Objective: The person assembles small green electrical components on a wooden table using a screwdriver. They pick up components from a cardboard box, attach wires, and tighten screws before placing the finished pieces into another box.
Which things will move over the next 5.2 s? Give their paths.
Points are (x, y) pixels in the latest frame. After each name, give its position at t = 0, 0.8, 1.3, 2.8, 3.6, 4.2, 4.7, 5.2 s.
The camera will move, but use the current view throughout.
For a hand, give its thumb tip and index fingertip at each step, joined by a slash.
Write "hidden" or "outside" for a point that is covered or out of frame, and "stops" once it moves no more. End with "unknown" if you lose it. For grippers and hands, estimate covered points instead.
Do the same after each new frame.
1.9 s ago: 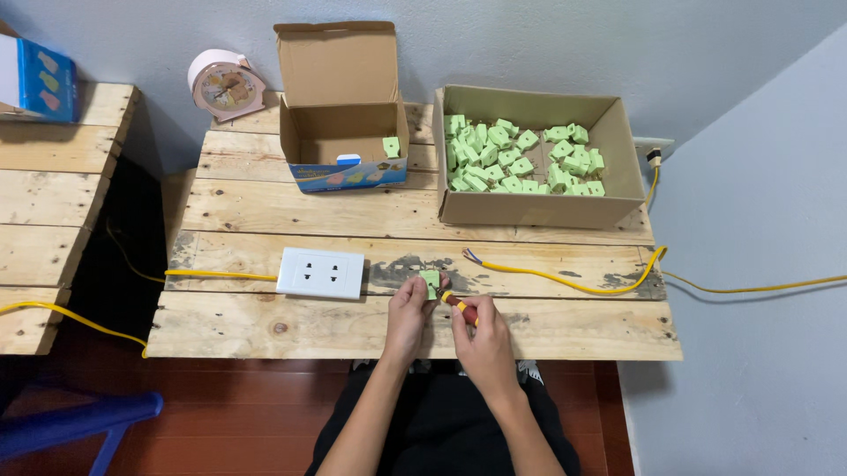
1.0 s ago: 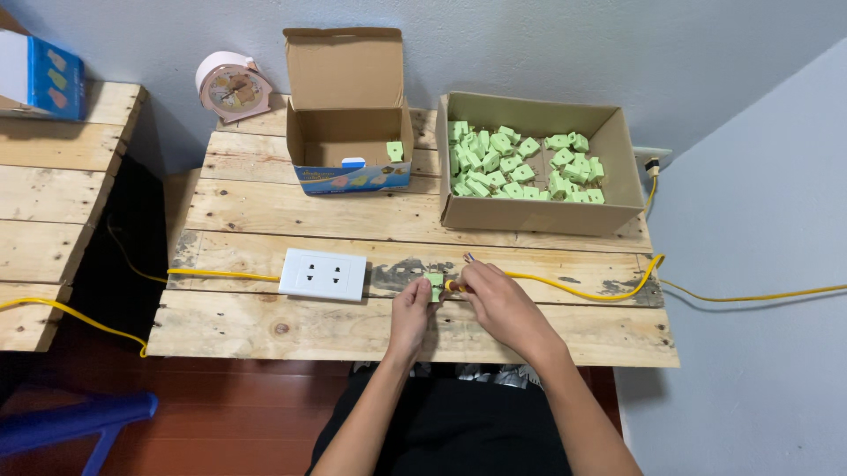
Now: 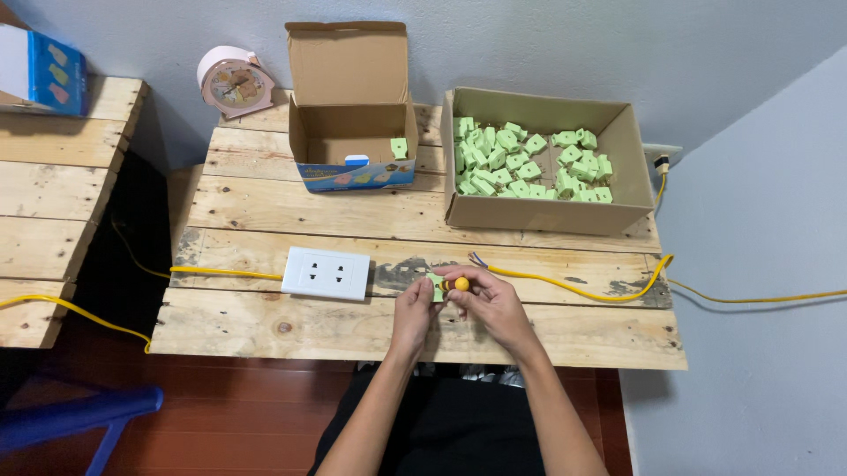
right hand: (447, 292)/(444, 278) (473, 280)/(458, 270) (468, 266)/(458, 264) (475, 267)/(477, 261) (475, 265)/(464, 255) (468, 265)/(471, 256) (469, 264)/(458, 255) (467, 266)/(468, 254)

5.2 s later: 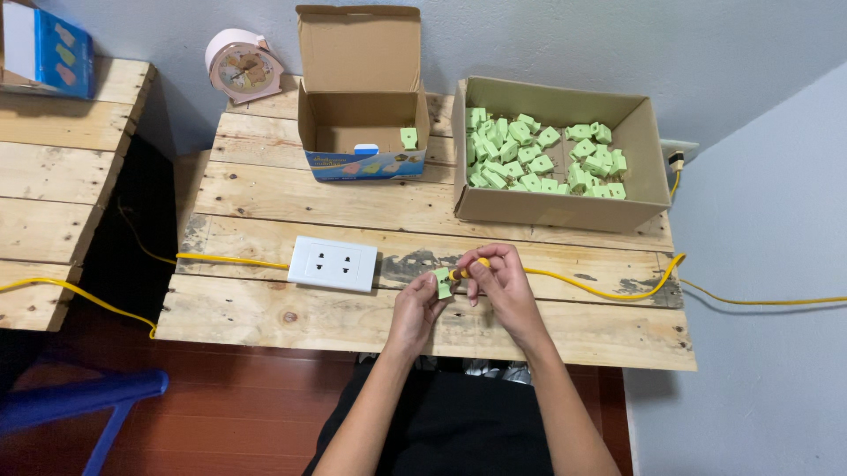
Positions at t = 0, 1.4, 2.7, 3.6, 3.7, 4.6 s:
red and yellow screwdriver: (470, 270) (474, 270) (489, 270) (481, 264) (488, 269) (488, 269)
green plug cover half: (442, 282) (445, 279) (478, 294) stops
left hand: (432, 277)/(440, 274) (436, 271)/(438, 267) (414, 223)/(423, 210) (406, 210)/(414, 192) (413, 215)/(421, 196) (411, 277)/(413, 263)
right hand: (475, 263)/(476, 250) (473, 274)/(471, 253) (491, 281)/(498, 271) (451, 296)/(471, 283) (429, 298)/(466, 279) (445, 306)/(443, 300)

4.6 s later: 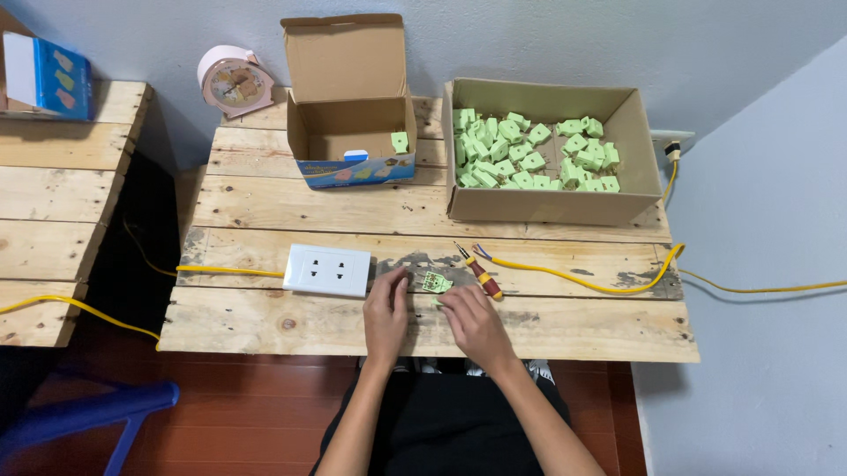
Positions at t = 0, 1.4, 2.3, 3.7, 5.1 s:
red and yellow screwdriver: (482, 274) (468, 285) (475, 283) (460, 281) (462, 283)
left hand: (403, 280)/(405, 266) (425, 267)/(424, 258) (443, 273)/(440, 264) (430, 284)/(428, 273) (431, 286)/(429, 275)
right hand: (439, 308)/(436, 301) (461, 291)/(464, 283) (469, 288)/(469, 281) (458, 291)/(461, 280) (459, 290)/(464, 285)

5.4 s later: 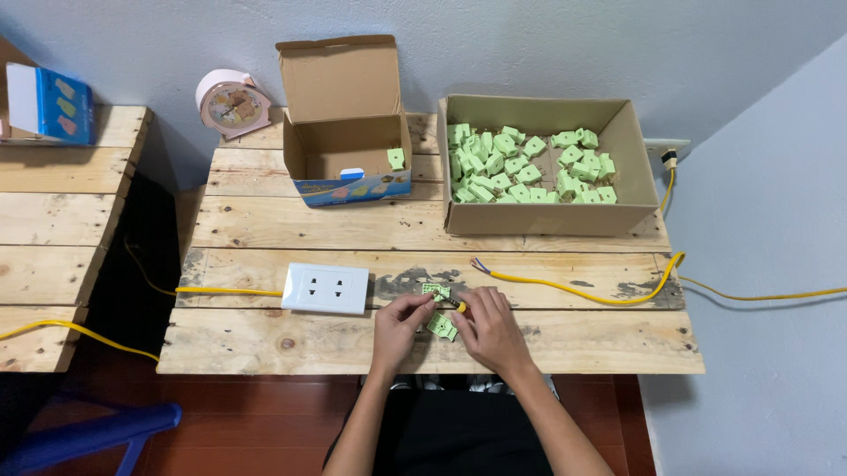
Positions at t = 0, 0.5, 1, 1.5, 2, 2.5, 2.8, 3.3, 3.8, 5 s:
brass plug pin: (435, 300) (437, 299) (437, 299) (439, 300) (438, 299) (413, 288) hidden hidden hidden hidden
brass plug pin: hidden hidden hidden hidden hidden hidden hidden hidden (426, 289) (439, 302)
left hand: (434, 304)/(433, 294) (436, 304)/(433, 294) (436, 304)/(434, 294) (438, 307)/(437, 296) (436, 307)/(435, 297) (411, 295)/(409, 285) (417, 297)/(418, 292) (406, 301)/(414, 299) (425, 298)/(424, 289) (438, 309)/(435, 301)

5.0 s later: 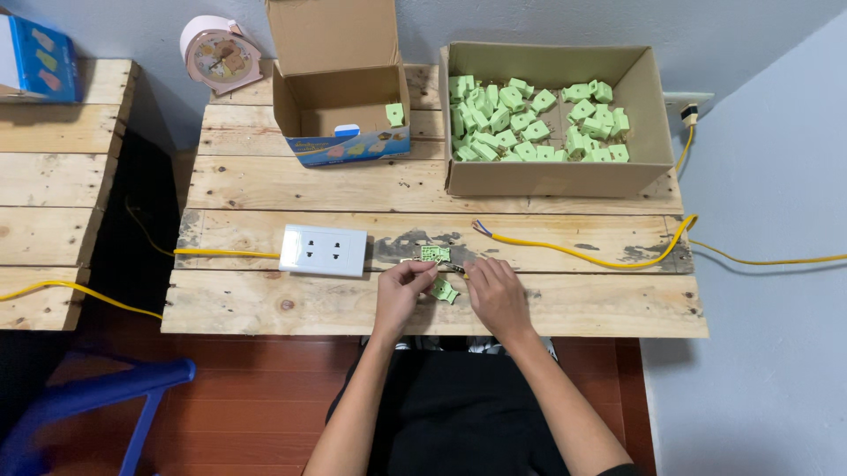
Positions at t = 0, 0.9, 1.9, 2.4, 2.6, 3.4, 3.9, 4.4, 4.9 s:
red and yellow screwdriver: (459, 270) (446, 275) (444, 284) (444, 285) (442, 281) (441, 283) (440, 283) (439, 284) (453, 270)
brass plug pin: (438, 264) (437, 264) (436, 267) (437, 266) (435, 265) (435, 268) (435, 268) (427, 263) (420, 259)
left hand: (437, 272)/(435, 263) (434, 270)/(433, 261) (435, 273)/(433, 264) (435, 274)/(433, 263) (433, 273)/(432, 263) (435, 273)/(433, 264) (435, 272)/(432, 263) (434, 270)/(427, 258) (417, 263)/(419, 255)
right hand: (463, 275)/(467, 266) (456, 276)/(461, 275) (446, 282)/(459, 275) (448, 282)/(468, 278) (453, 276)/(463, 279) (447, 281)/(465, 275) (448, 280)/(459, 276) (447, 280)/(459, 277) (461, 266)/(478, 264)

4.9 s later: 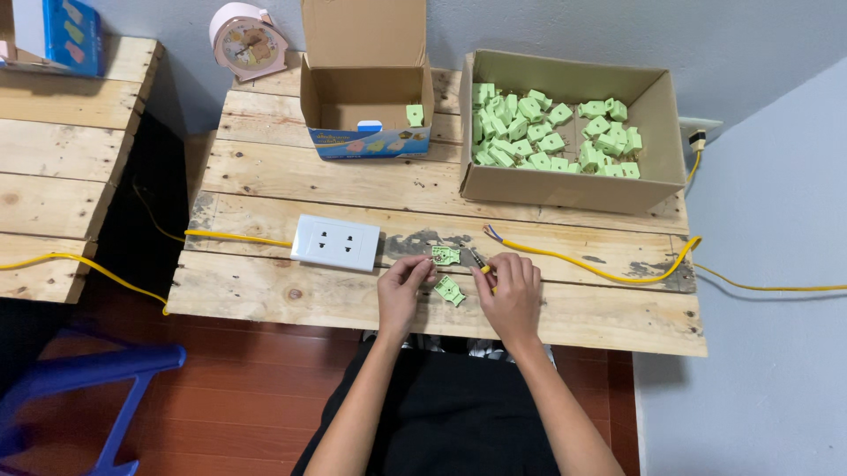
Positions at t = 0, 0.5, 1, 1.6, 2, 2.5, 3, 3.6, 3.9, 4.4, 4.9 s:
red and yellow screwdriver: (483, 266) (500, 268) stops
brass plug pin: (431, 259) (434, 263) (436, 264) (442, 269) stops
yellow cable with stripped end: (592, 270) (593, 271) (593, 264) (580, 283) (575, 284) (574, 289) (574, 293) (574, 290) (574, 298) (571, 294) (568, 289)
left hand: (429, 263)/(431, 256) (430, 265)/(432, 259) (432, 267)/(434, 262) (438, 270)/(438, 264) (443, 274)/(438, 269) stops
right hand: (473, 269)/(490, 268) (501, 251)/(507, 236) (512, 240)/(505, 236) (466, 273)/(459, 270) (456, 275)/(449, 271) (455, 275)/(454, 272) (452, 275)/(457, 275) stops

